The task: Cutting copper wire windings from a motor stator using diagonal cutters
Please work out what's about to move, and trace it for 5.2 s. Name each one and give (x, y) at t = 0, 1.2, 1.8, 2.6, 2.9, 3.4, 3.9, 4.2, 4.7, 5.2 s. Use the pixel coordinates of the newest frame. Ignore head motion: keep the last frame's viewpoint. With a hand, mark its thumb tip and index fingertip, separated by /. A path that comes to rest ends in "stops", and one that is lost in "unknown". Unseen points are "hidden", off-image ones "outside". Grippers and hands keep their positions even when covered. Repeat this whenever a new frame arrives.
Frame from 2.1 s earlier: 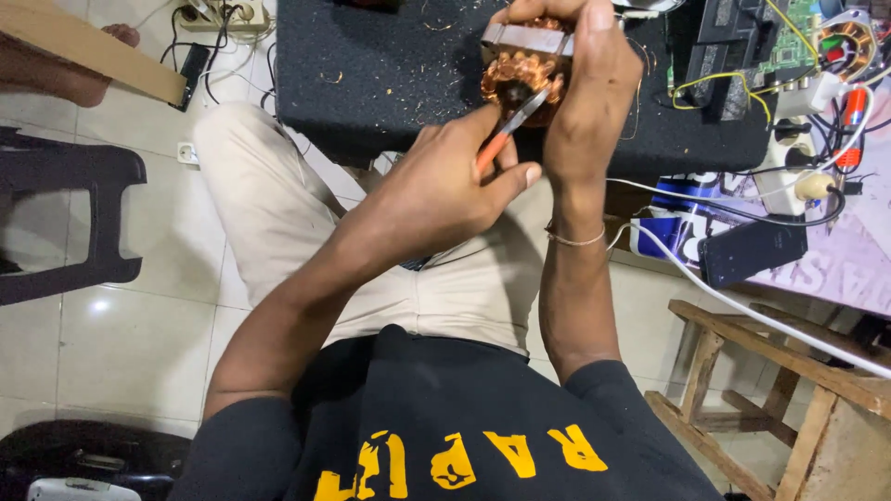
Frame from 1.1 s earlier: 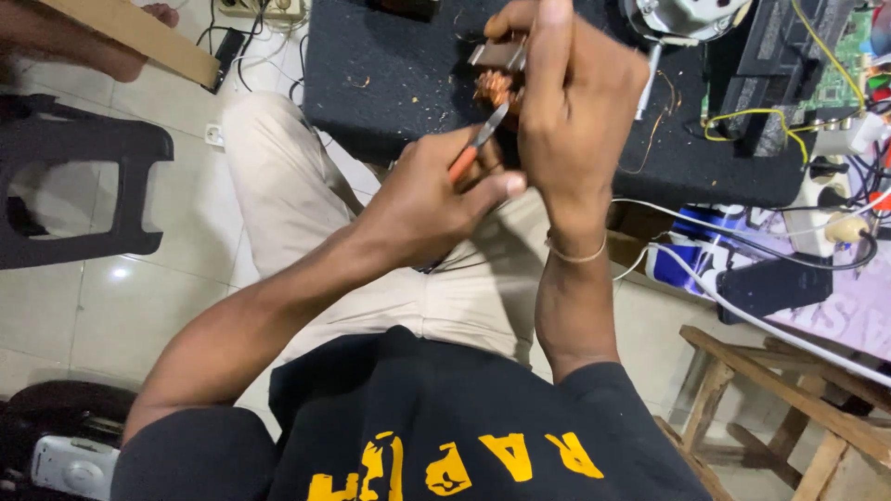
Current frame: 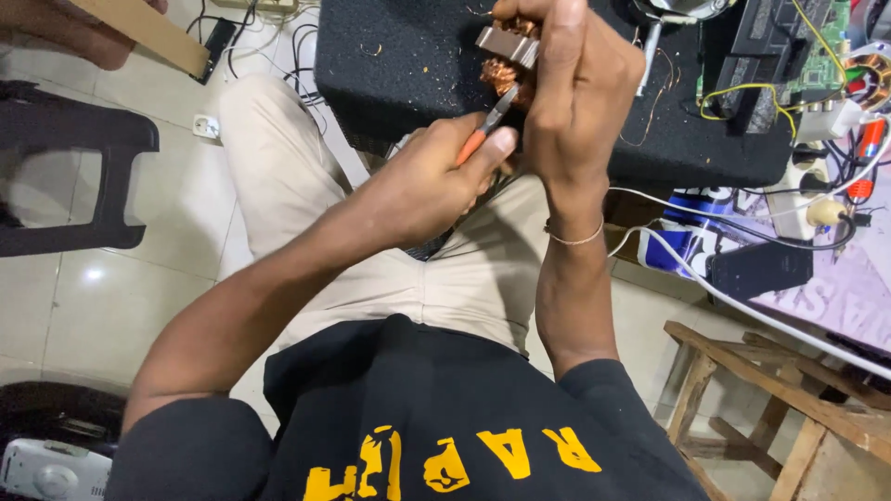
copper-wound motor stator: (512, 53) (500, 59) (515, 43) (521, 59) (518, 62) (505, 73) (511, 67) (534, 62) (541, 59) (531, 69)
orange-handled diagonal cutters: (479, 135) (490, 135) (496, 128) (497, 148) (494, 153) (480, 161) (492, 156) (522, 175) (507, 168) (504, 160)
left hand: (502, 140)/(495, 177) (527, 160)/(522, 195) (518, 137)/(512, 157) (515, 154)/(504, 182) (517, 160)/(528, 188) (501, 171)/(500, 210) (514, 158)/(509, 208) (529, 191)/(492, 212) (526, 177)/(544, 185) (521, 171)/(516, 171)
right hand: (566, 8)/(501, 6) (540, 30)/(492, 27) outside/(570, 51) (594, 13)/outside (591, 18)/(508, 7) (563, 31)/(492, 23) (579, 15)/(501, 18) (615, 12)/(523, 11) (626, 7)/(531, 1) (615, 19)/(521, 17)

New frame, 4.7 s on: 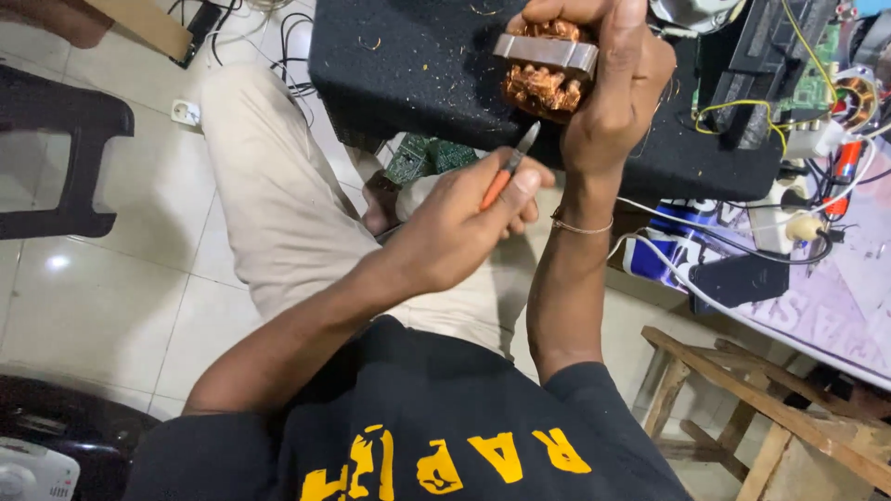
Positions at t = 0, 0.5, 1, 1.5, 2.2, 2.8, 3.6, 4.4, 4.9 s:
copper-wound motor stator: (547, 61) (537, 71) (517, 70) (511, 80) (494, 44) (529, 52) (585, 17) (569, 24) (572, 30)
orange-handled diagonal cutters: (508, 170) (506, 162) (495, 156) (492, 159) (482, 130) (517, 132) (426, 218) (513, 215) (570, 174)
left hand: (527, 179)/(544, 187) (523, 173)/(516, 173) (513, 163)/(495, 182) (509, 171)/(506, 174) (511, 147)/(511, 176) (512, 157)/(523, 153) (424, 197)/(442, 206) (517, 208)/(554, 215) (560, 143)/(626, 179)
right hand: (636, 12)/(538, 1) (625, 23)/(528, 18) (594, 28)/(505, 20) (587, 35)/(505, 27) outside outside outside outside outside

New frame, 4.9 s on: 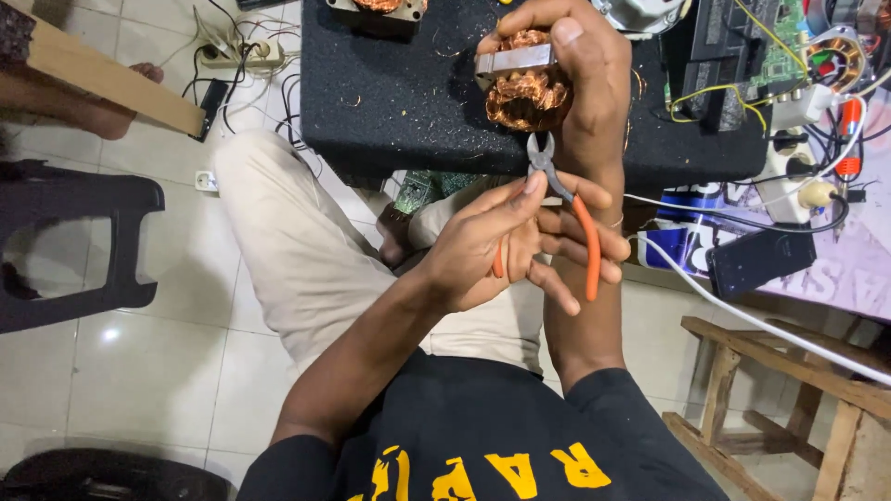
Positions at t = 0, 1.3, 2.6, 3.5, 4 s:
copper-wound motor stator: (522, 75) (509, 80) (508, 85) (505, 88) (500, 95)
orange-handled diagonal cutters: (548, 202) (540, 186) (520, 163) (513, 192) (510, 190)
left hand: (534, 175)/(603, 198) (522, 155)/(588, 169) (541, 170)/(537, 201) (491, 153)/(546, 203) (494, 149)/(533, 201)
right hand: (566, 32)/(510, 26) (572, 117)/(538, 113) (563, 38)/(507, 34) (551, 45)/(497, 40) (543, 56)/(489, 51)

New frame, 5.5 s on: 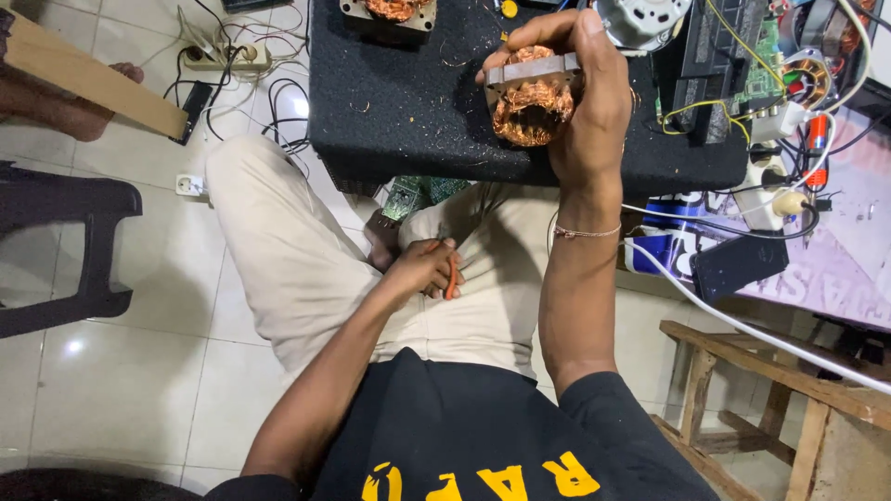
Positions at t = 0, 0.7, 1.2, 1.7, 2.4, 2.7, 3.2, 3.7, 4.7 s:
copper-wound motor stator: (532, 89) (519, 90) (489, 96) (478, 95) (473, 106) (470, 110) (466, 114) (469, 109) (471, 109)
orange-handled diagonal cutters: (450, 264) (433, 247) (438, 248) (450, 244) (453, 198) (453, 191) (447, 192) (435, 188) (433, 231)
left hand: (451, 241)/(458, 263) (441, 240)/(435, 248) (446, 242)/(438, 249) (456, 239)/(470, 248) (463, 208)/(461, 210) (463, 200)/(454, 209) (455, 199)/(440, 224) (444, 198)/(425, 227) (450, 225)/(449, 225)
right hand: (592, 25)/(520, 38) (556, 112)/(517, 27) (481, 115)/(483, 49) (475, 122)/(484, 50) (498, 121)/(480, 62) (492, 129)/(476, 67) (483, 134)/(468, 73) (491, 129)/(473, 66) (495, 123)/(480, 66)

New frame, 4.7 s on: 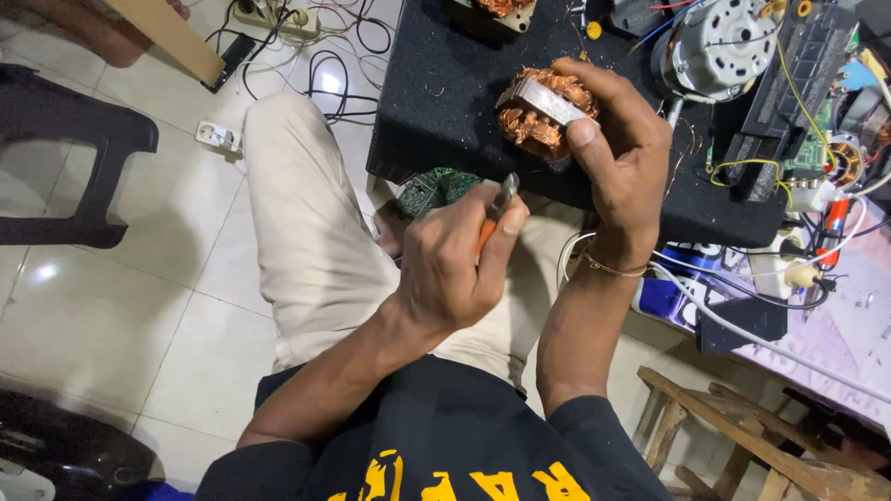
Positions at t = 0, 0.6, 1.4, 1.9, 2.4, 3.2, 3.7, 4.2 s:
copper-wound motor stator: (547, 109) (552, 99) (552, 96) (566, 78) (567, 68) (553, 95) (552, 98) (550, 107)
orange-handled diagonal cutters: (493, 216) (495, 164) (513, 174) (513, 180) (518, 190) (541, 195) (535, 197) (525, 198)
left hand: (514, 212)/(507, 213) (510, 172)/(513, 196) (530, 181)/(519, 166) (531, 188)/(525, 212) (538, 202)/(534, 228) (537, 186)/(577, 216) (510, 157)/(572, 210) (504, 150)/(552, 207)
right hand: (568, 126)/(565, 70) (586, 106)/(577, 52) (581, 103)/(575, 49) (632, 64)/(601, 34) (635, 55)/(597, 24) (578, 107)/(574, 51) (577, 117)/(574, 60) (574, 128)/(571, 69)

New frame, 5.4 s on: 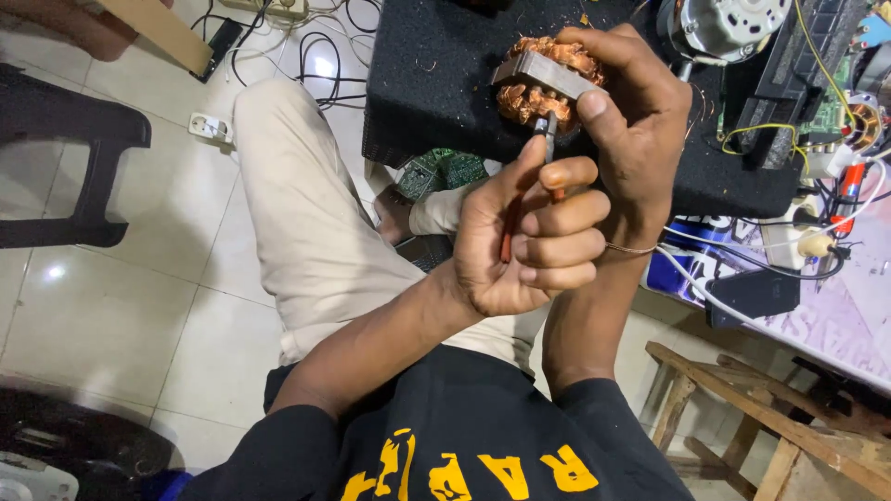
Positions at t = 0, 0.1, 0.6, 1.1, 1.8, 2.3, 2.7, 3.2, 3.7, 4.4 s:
copper-wound motor stator: (546, 81) (547, 80) (556, 77) (566, 84) (567, 74) (599, 65) (605, 60) (597, 72) stops
orange-handled diagonal cutters: (536, 181) (538, 178) (562, 183) (535, 183) (534, 169) (536, 179) (550, 183) (553, 181) (555, 180) (548, 185)
left hand: (538, 141)/(545, 182) (545, 143)/(530, 197) (608, 196)/(575, 236) (570, 208)/(530, 229) (562, 194)/(540, 210) (561, 190)/(568, 202) (562, 180)/(584, 207) (564, 176)/(587, 206) (552, 155)/(587, 198) (541, 141)/(583, 195)
right hand: (580, 96)/(564, 40) (582, 93)/(566, 36) (616, 106)/(619, 47) (644, 111)/(589, 25) (612, 55)/(597, 21) (670, 24)/(627, 22) (683, 24)/(636, 15) (674, 38)/(635, 27) (683, 45)/(634, 13) (658, 49)/(622, 36)

